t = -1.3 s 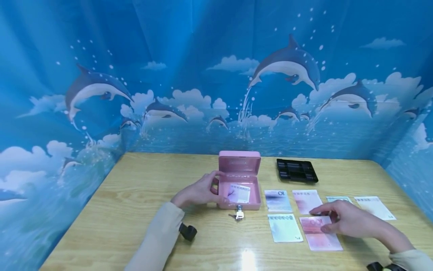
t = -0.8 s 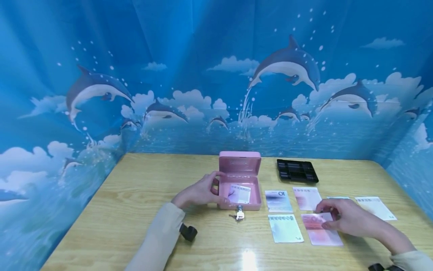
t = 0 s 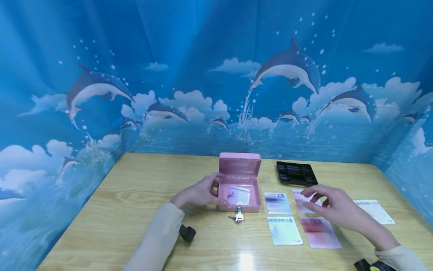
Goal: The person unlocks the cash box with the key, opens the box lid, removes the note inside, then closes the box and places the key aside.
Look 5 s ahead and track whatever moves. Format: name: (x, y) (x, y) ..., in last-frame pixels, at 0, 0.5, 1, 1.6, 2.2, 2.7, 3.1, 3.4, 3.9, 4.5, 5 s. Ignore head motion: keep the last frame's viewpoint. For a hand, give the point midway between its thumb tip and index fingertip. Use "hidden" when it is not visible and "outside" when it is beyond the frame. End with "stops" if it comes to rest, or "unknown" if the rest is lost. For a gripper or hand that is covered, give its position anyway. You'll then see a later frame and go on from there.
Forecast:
purple banknote: (238, 196) (238, 196) (238, 196) (237, 196) (236, 196) (237, 195) (237, 195) (237, 196) (240, 193) (254, 187) (267, 191)
right hand: (303, 201) (273, 193) (258, 191) (243, 191) (240, 192) (241, 190) (243, 193) (244, 195) (246, 191) (257, 180) (270, 182)

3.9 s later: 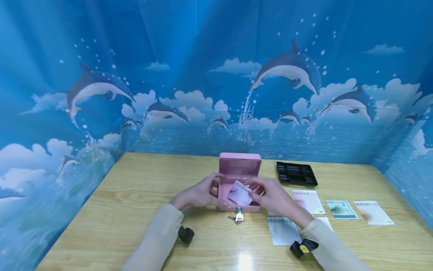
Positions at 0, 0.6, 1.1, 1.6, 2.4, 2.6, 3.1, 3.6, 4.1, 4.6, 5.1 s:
purple banknote: (240, 193) (254, 188) (267, 191) (280, 198) (305, 207) (310, 210) (331, 220) (350, 231) (360, 234) (360, 238) (358, 238)
right hand: (246, 191) (258, 180) (271, 182) (281, 187) (304, 196) (309, 198) (329, 208) (347, 217) (356, 220) (355, 226) (353, 226)

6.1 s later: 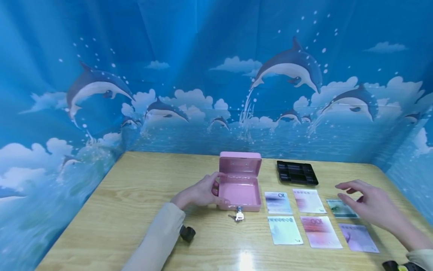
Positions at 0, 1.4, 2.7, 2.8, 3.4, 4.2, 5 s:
black coin tray: (297, 172) (296, 172) (296, 174) (295, 175) (288, 185) (271, 188) (250, 187)
right hand: (337, 192) (297, 174) (293, 177) (292, 178) (287, 188) (270, 192) (249, 192)

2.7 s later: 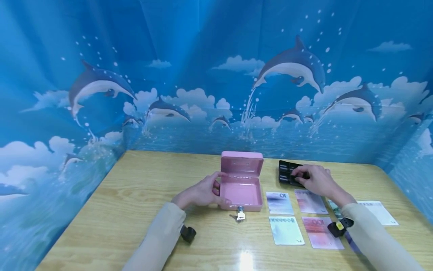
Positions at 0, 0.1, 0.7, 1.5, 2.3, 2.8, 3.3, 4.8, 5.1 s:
black coin tray: (298, 175) (297, 175) (290, 185) (273, 188) (251, 187) (243, 188) stops
left hand: (228, 188) (228, 189) (226, 189) (224, 188) (223, 189) (224, 188) (223, 189) (225, 152) (226, 155)
right hand: (294, 177) (294, 178) (289, 189) (272, 192) (251, 192) (242, 192) (237, 194) (261, 152) (258, 155)

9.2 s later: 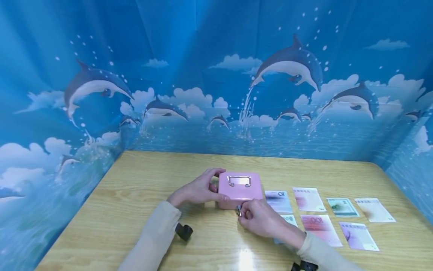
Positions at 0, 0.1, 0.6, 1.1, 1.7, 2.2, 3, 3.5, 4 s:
small silver keys: (239, 213) (240, 213) (240, 214) (238, 217) (239, 212) (240, 212) (240, 212) (244, 211) (258, 220)
right hand: (241, 222) (240, 222) (239, 224) (237, 222) (240, 220) (241, 221) (241, 222) (247, 224) (256, 216)

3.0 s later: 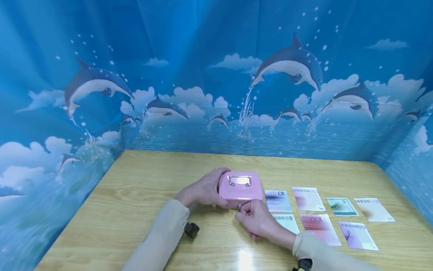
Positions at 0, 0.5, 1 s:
small silver keys: (240, 212) (244, 210) (257, 219)
right hand: (241, 222) (246, 223) (256, 215)

